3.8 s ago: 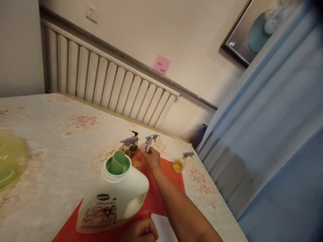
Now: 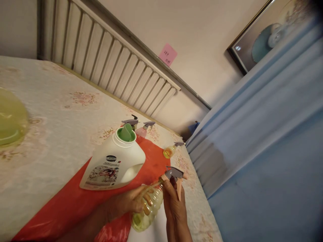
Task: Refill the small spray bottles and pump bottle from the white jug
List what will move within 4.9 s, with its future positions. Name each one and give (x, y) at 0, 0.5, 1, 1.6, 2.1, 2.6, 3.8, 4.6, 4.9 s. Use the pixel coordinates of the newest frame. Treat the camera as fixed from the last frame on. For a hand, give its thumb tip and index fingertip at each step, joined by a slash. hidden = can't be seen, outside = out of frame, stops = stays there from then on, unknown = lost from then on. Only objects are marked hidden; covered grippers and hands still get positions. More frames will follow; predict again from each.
white detergent jug with green spout: (115, 162) (115, 162) (115, 162) (115, 162) (115, 162) (106, 159) (184, 185) (193, 222) (190, 225)
ribbed yellow spray bottle: (148, 207) (148, 205) (146, 197) (141, 199) (141, 198) (141, 197) (140, 189) (137, 190) (133, 193)
grey and peach trigger spray head: (173, 175) (191, 167) (203, 170) (149, 178) (143, 182) stops
right hand: (166, 178)/(167, 170) (183, 169)/(188, 164) (192, 167)/(195, 166) (155, 179)/(153, 176) (140, 171)/(141, 161) (123, 164)/(124, 155) (197, 180)/(197, 176) (205, 219)/(194, 196) (207, 217)/(192, 198)

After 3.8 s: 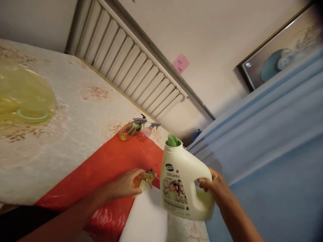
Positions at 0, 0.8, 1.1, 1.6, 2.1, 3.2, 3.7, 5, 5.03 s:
white detergent jug with green spout: (184, 183) (189, 216) (186, 217) (185, 218) (187, 218) (190, 215) stops
ribbed yellow spray bottle: (144, 181) (140, 181) (137, 184) (135, 184) stops
left hand: (142, 190)/(149, 177) (142, 188)/(149, 170) (142, 183)/(147, 170) (141, 184)/(147, 175) stops
right hand: (197, 179)/(197, 177) (200, 214)/(192, 195) (203, 212)/(190, 196) (198, 208)/(187, 193) (198, 205)/(188, 191) (198, 202)/(188, 188) stops

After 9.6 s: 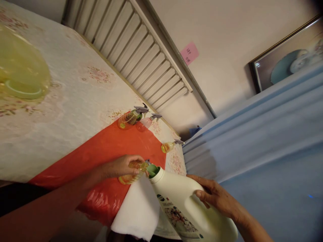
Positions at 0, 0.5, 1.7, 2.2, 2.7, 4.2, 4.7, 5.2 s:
white detergent jug with green spout: (187, 204) (187, 205) (187, 205) (187, 204) (187, 204) (161, 143) (132, 133) (131, 133)
right hand: (194, 191)/(184, 178) (194, 191)/(185, 178) (194, 191)/(185, 178) (195, 191)/(185, 178) (195, 190)/(185, 178) (173, 150)/(173, 144) (145, 141)/(147, 136) unknown

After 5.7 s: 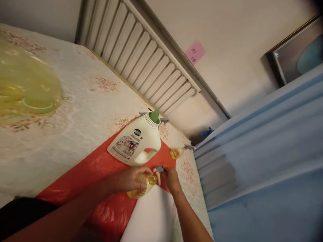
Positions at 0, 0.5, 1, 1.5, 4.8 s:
grey and peach trigger spray head: (159, 170) (214, 165) (188, 175) (163, 181) (157, 176)
left hand: (146, 188)/(153, 176) (146, 188)/(152, 177) (147, 188)/(153, 178) (147, 188)/(152, 176) (148, 195)/(149, 173)
right hand: (163, 172)/(162, 174) (199, 165)/(203, 158) (175, 168)/(174, 164) (154, 183)/(154, 176) (151, 183)/(154, 180)

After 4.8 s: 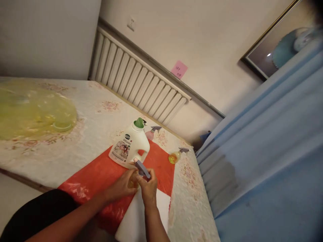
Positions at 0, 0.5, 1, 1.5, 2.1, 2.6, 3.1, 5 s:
ribbed yellow spray bottle: (134, 183) (136, 213) outside outside outside outside outside hidden
grey and peach trigger spray head: (142, 169) (155, 182) (171, 212) (182, 222) (177, 221) (178, 219) (173, 212) (176, 219)
left hand: (138, 188)/(141, 171) (141, 215)/(147, 192) outside/(159, 224) outside outside/(162, 241) outside outside/(156, 237) unknown
right hand: (138, 176)/(142, 174) (149, 195)/(154, 187) (180, 234)/(165, 216) outside/(177, 229) (183, 235)/(173, 229) (179, 234)/(173, 225) (166, 225)/(165, 215) (171, 236)/(163, 222)

